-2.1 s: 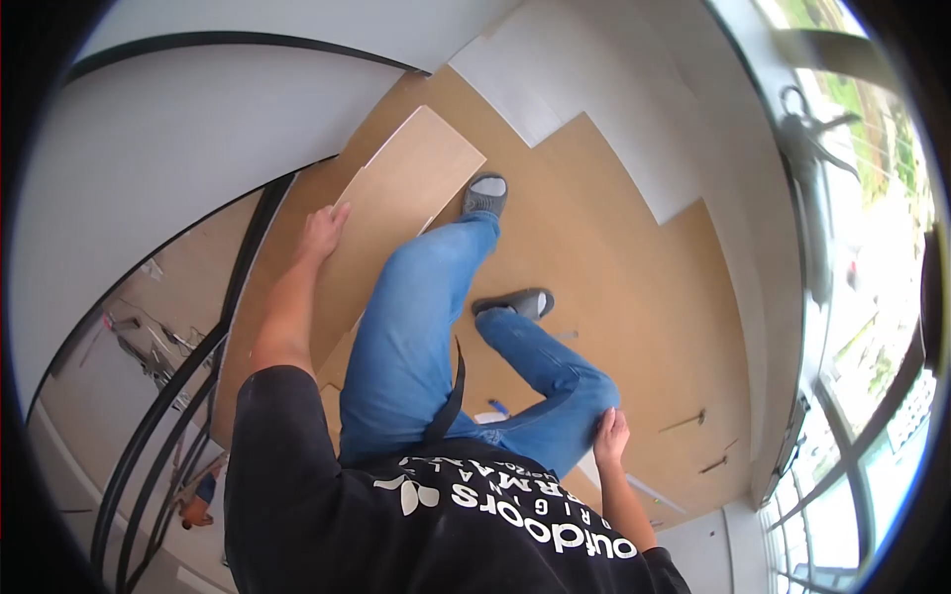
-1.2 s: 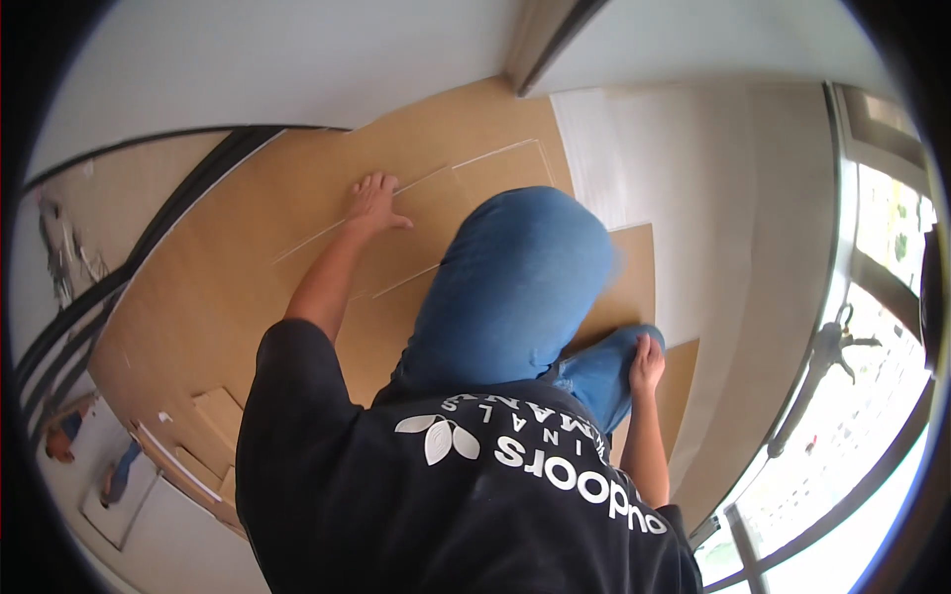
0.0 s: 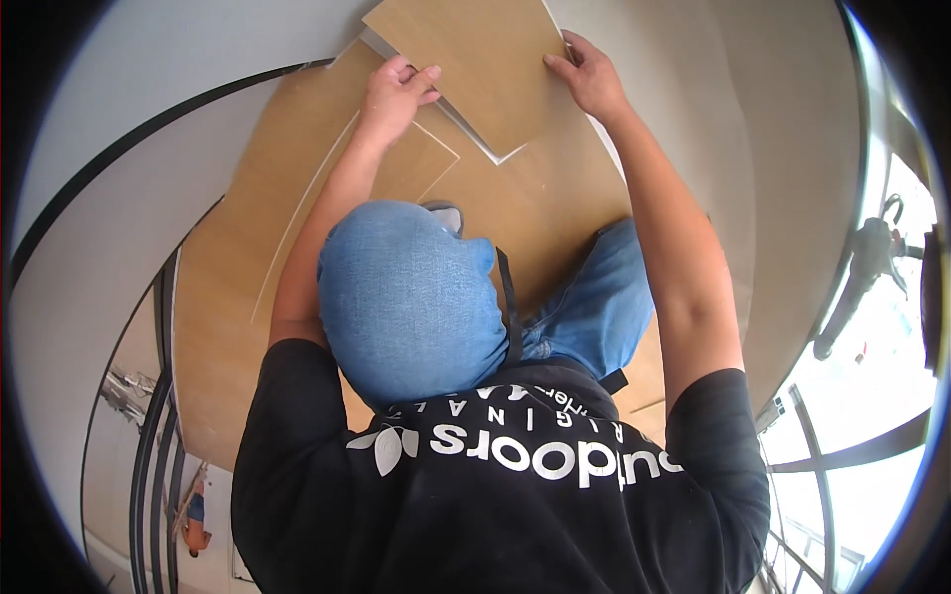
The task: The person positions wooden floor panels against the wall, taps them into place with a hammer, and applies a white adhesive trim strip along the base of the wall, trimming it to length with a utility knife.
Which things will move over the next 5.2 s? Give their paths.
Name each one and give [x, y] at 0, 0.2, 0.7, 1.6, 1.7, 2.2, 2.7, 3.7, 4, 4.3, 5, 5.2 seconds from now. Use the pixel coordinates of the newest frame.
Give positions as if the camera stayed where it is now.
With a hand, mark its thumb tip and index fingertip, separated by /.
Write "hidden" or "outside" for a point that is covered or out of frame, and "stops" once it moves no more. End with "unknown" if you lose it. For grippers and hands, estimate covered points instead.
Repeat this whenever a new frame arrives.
short wooden floor panel: [478, 62] [469, 67] [471, 73] [463, 77] [461, 78] [460, 64] [468, 54] [485, 82] stops
L-shaped metal square ruler: hidden hidden hidden hidden hidden hidden hidden hidden [513, 364] [510, 352] [534, 397] [534, 397]
left hand: [437, 68]/[430, 73] [424, 75]/[419, 78] [420, 75]/[413, 82] [419, 81]/[415, 82] [417, 81]/[413, 83] [423, 84]/[412, 93] [437, 100]/[418, 107] [304, 146]/[303, 145] [332, 94]/[336, 85] [597, 263]/[583, 215] [615, 322]/[615, 296] [637, 305]/[648, 285]
right hand: [550, 57]/[554, 38] [535, 54]/[538, 36] [530, 56]/[543, 51] [528, 58]/[544, 55] [527, 58]/[544, 55] [531, 60]/[543, 34] [535, 84]/[541, 56] [551, 141]/[568, 120] [620, 323]/[624, 321] [518, 342]/[530, 346] [570, 342]/[580, 353] [571, 337]/[580, 351]

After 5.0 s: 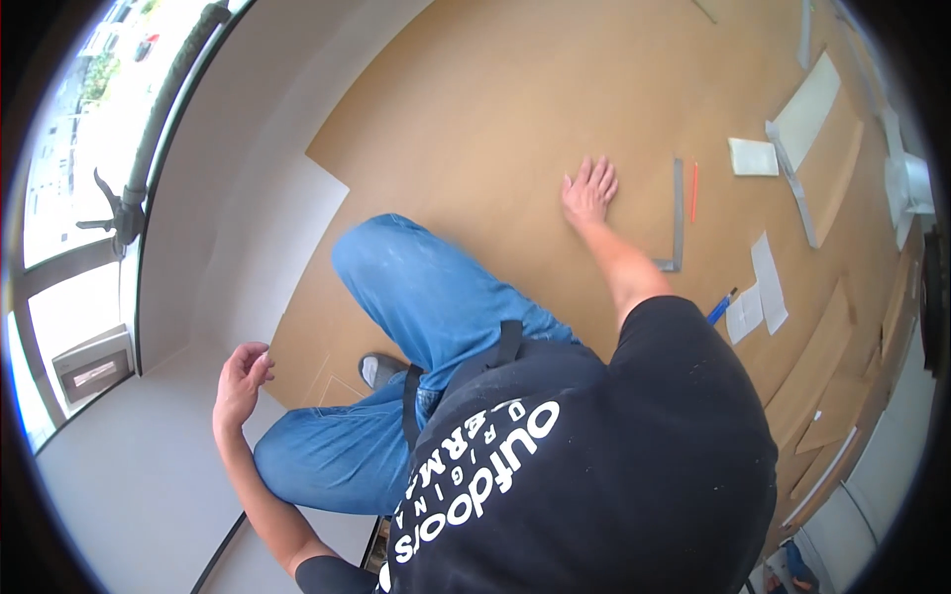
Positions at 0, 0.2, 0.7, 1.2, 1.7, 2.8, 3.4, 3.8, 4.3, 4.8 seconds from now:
claw hammer with yellow-green handle: [703, 10] [703, 10] [703, 10] [703, 10] outside [495, 176] [504, 120] [460, 142] [434, 165] [440, 162]
left hand: [266, 356]/[266, 350] [273, 318]/[269, 308] [477, 62]/[464, 48] [499, 28]/[490, 8] [501, 30]/[493, 10] [287, 239]/[283, 236] [348, 403]/[349, 398] [284, 337]/[280, 334] [271, 333]/[269, 335] [272, 327]/[277, 332]
right hand: [571, 181]/[592, 159] [561, 182]/[585, 160] [558, 192]/[582, 167] [564, 218]/[583, 195] outside [490, 163]/[506, 159] [480, 150]/[501, 136] [419, 192]/[438, 176] [389, 215]/[397, 196] [395, 210]/[400, 193]

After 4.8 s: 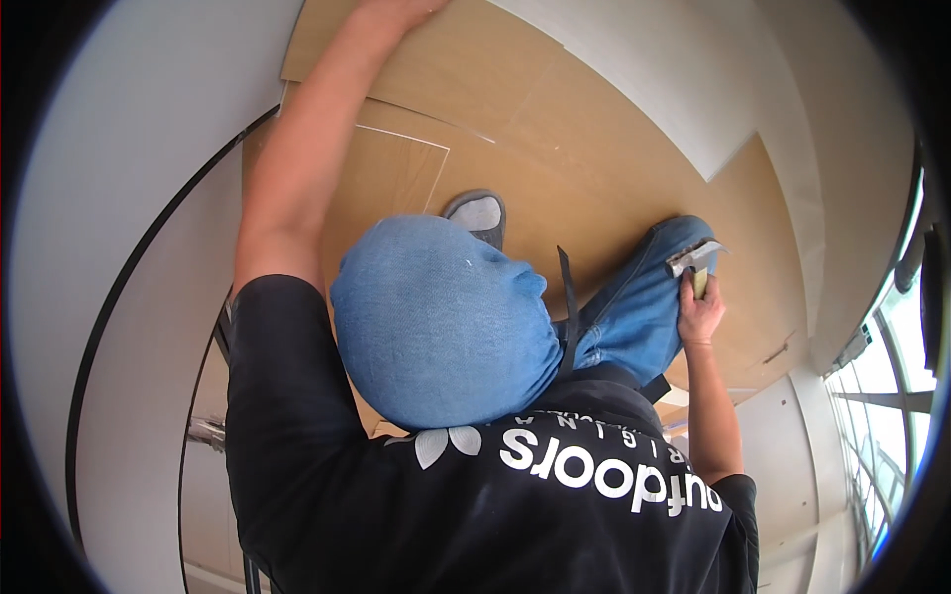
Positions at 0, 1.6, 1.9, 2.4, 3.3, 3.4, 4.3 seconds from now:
short wooden floor panel: [431, 62] [447, 49] [445, 55] [456, 64] [442, 63] [453, 62] [430, 37]
claw hammer with yellow-green handle: [698, 279] [619, 3] [610, 9] [613, 11] [614, 20] [608, 17] outside
right hand: [686, 275]/[695, 274] [624, 21]/[636, 3] [615, 31]/[626, 17] [615, 31]/[626, 13] [614, 36]/[626, 14] [613, 35]/[624, 13] [598, 18]/outside

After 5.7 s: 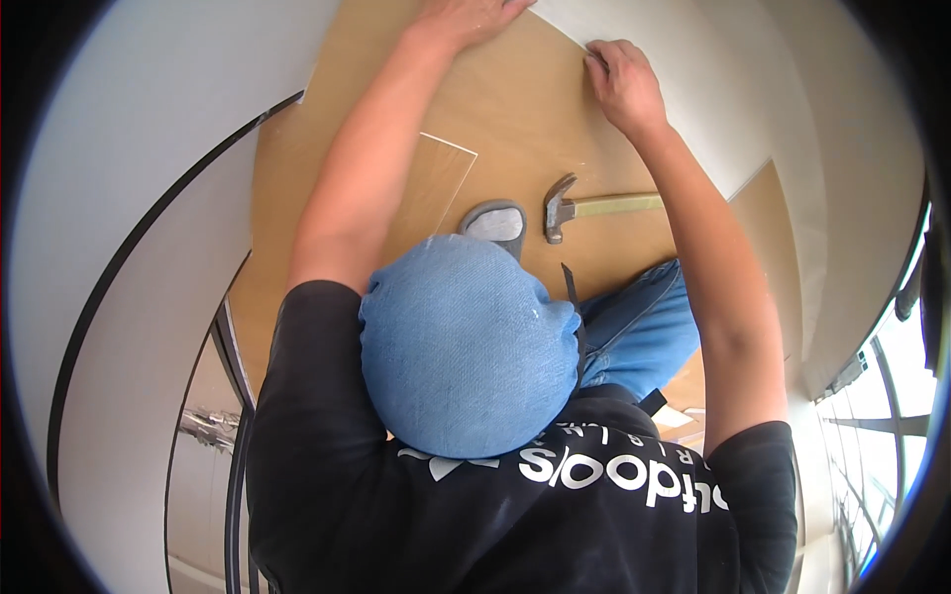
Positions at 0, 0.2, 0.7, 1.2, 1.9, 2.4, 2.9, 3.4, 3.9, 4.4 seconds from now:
long wooden floor panel: [423, 200] [423, 200] [423, 200] [399, 191] [477, 201] [751, 210] [685, 214] [680, 138] [698, 155] [703, 158]
claw hammer with yellow-green handle: [599, 206] [599, 206] [607, 204] [691, 229] [669, 285] [693, 325] stops
left hand: [528, 1]/outside [526, 2]/outside [368, 237]/[331, 230] [357, 236]/[327, 231] [311, 236]/[312, 231] [782, 225]/[728, 164] [660, 129]/[606, 109] outside outside outside
right hand: [596, 61]/[596, 47] [587, 73]/[585, 51] [596, 224]/[599, 197] [681, 218]/[694, 205] [669, 279]/[675, 283] [789, 312]/[786, 270] [736, 256]/[727, 232] [663, 176]/[640, 167] [668, 186]/[643, 189] [669, 188]/[644, 190]

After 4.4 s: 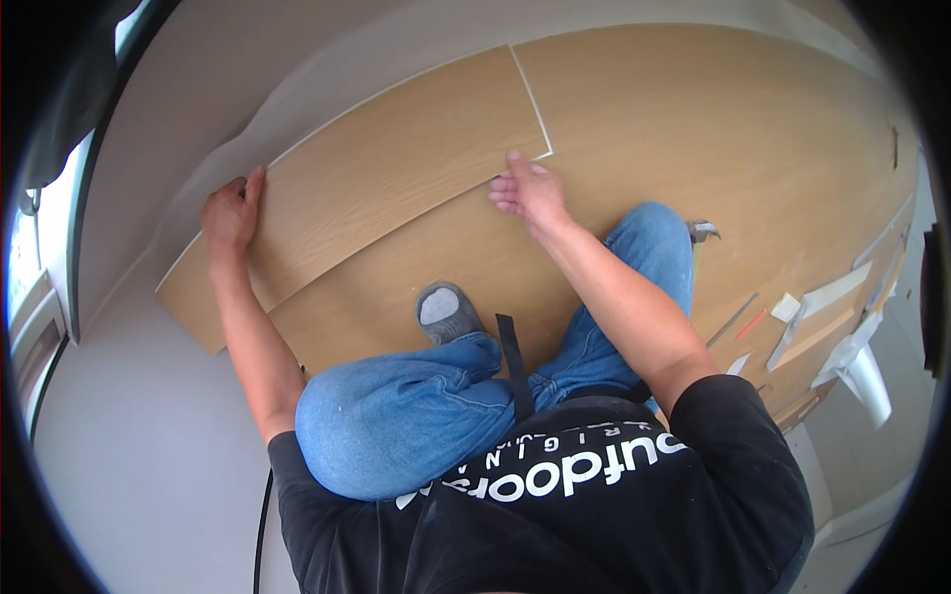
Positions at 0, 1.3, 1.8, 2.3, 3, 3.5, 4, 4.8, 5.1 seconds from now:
long wooden floor panel: [389, 166] [394, 170] [399, 169] [390, 158] [421, 146] [411, 142] [397, 146] [404, 136] [417, 124]
left hand: [262, 168]/[249, 194] [261, 176]/[251, 198] [260, 166]/[258, 183] [272, 152]/[271, 169] [308, 126]/[314, 143] [287, 149]/[293, 164] [266, 154]/[265, 168] [337, 151]/[308, 122] [353, 147]/[326, 109]
right hand: [513, 150]/[504, 175] [515, 158]/[506, 182] [511, 156]/[507, 188] [524, 149]/[520, 177] [560, 134]/[569, 159] [540, 139]/[555, 159] [440, 71]/[450, 53] [694, 195]/[711, 190] [705, 240]/[704, 240]

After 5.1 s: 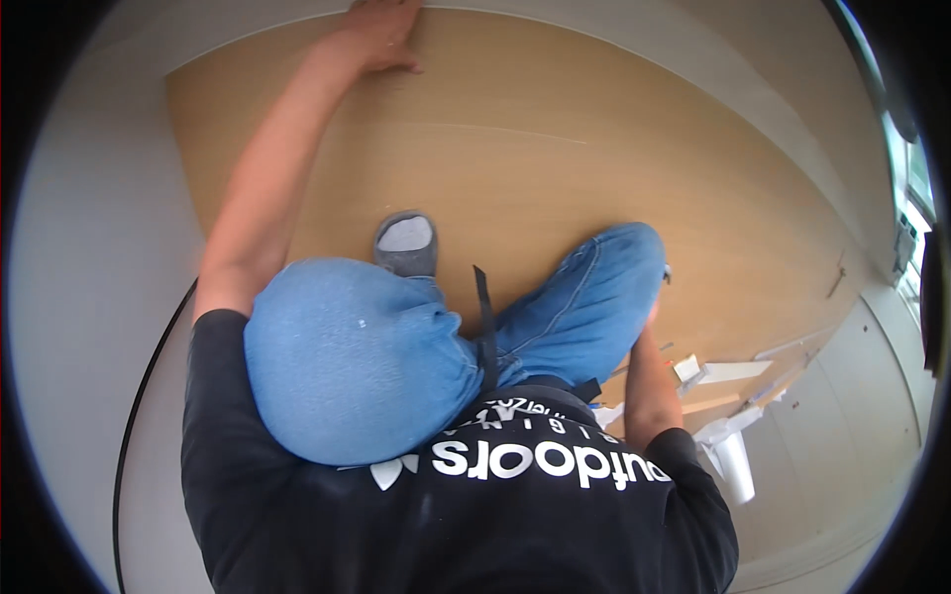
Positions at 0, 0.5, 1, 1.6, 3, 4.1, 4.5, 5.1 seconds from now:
long wooden floor panel: [483, 71] [483, 68] [462, 67] [461, 67] [445, 67] [384, 65] [391, 56] [391, 58]
claw hammer with yellow-green handle: [664, 279] [655, 69] [570, 22] [572, 19] [585, 29] [523, 185] stops
left hand: [414, 57]/[412, 7] [404, 71]/[405, 2] [404, 71]/[403, 2] [406, 70]/[405, 1] [403, 74]/[404, 3] [301, 18]/[282, 10] [311, 15]/[293, 8] [303, 44]/[286, 17]
right hand: [645, 281]/[642, 281] [686, 99]/[691, 82] [631, 36]/[621, 23] [627, 37]/[619, 21] [637, 48]/[632, 32] [513, 19]/outside [512, 13]/outside [520, 35]/[519, 16]

